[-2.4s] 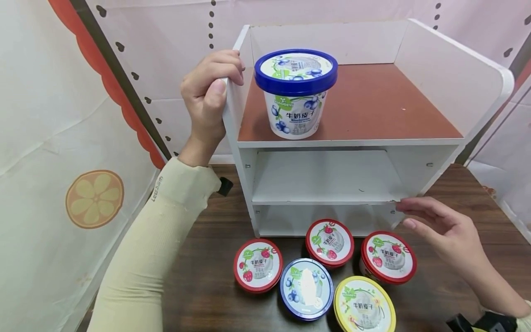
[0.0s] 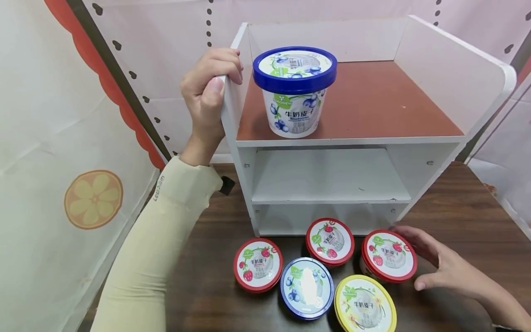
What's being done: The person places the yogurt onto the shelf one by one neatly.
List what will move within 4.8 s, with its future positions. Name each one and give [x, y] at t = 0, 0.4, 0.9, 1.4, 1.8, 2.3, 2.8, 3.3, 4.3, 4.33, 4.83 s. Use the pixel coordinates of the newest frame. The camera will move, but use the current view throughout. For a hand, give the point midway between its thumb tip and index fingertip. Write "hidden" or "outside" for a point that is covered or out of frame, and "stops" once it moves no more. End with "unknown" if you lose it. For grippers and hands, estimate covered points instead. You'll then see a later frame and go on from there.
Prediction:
red-lidded strawberry yogurt cup: [388, 257] [388, 257] [388, 257] [388, 257] [386, 257] [386, 257] [389, 255] [388, 253] [396, 244] stops
right hand: [389, 249] [390, 255] [385, 257] [381, 256] [379, 256] [380, 255] [383, 252] [384, 251] [393, 245] stops

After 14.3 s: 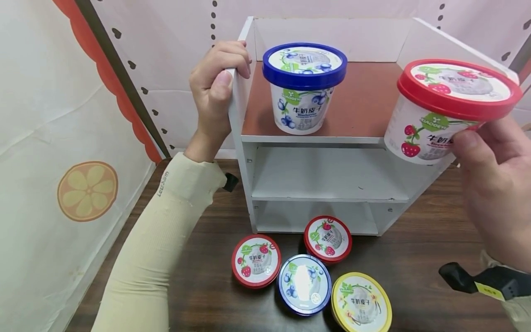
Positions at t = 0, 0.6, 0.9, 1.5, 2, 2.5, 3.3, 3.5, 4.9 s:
red-lidded strawberry yogurt cup: [444, 111] [436, 105] [431, 100] [428, 94] [425, 92] stops
right hand: [434, 120] [436, 113] [432, 109] [426, 102] [425, 100] [424, 102] [444, 125] [446, 136] [373, 235]

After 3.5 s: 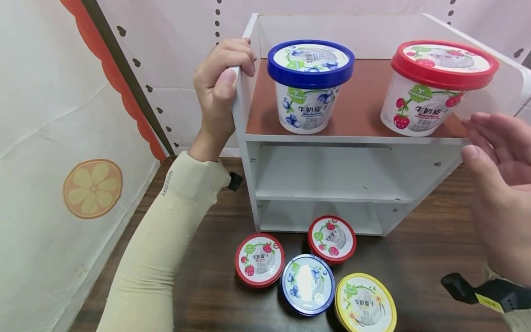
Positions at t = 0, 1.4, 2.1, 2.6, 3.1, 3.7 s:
right hand: [456, 136] [378, 236] [364, 267] [362, 276] [365, 285] [359, 298]

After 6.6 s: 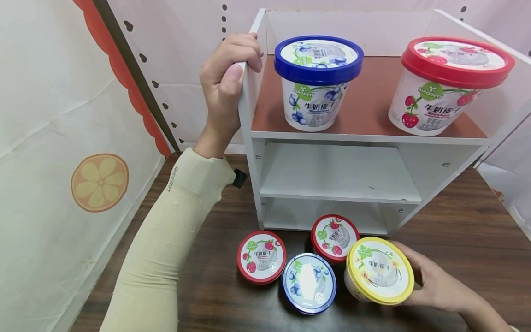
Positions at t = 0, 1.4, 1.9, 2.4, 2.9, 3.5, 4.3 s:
yellow-lidded yogurt cup: [377, 272] hidden [386, 226] [380, 212] [375, 198] [364, 187] [345, 175]

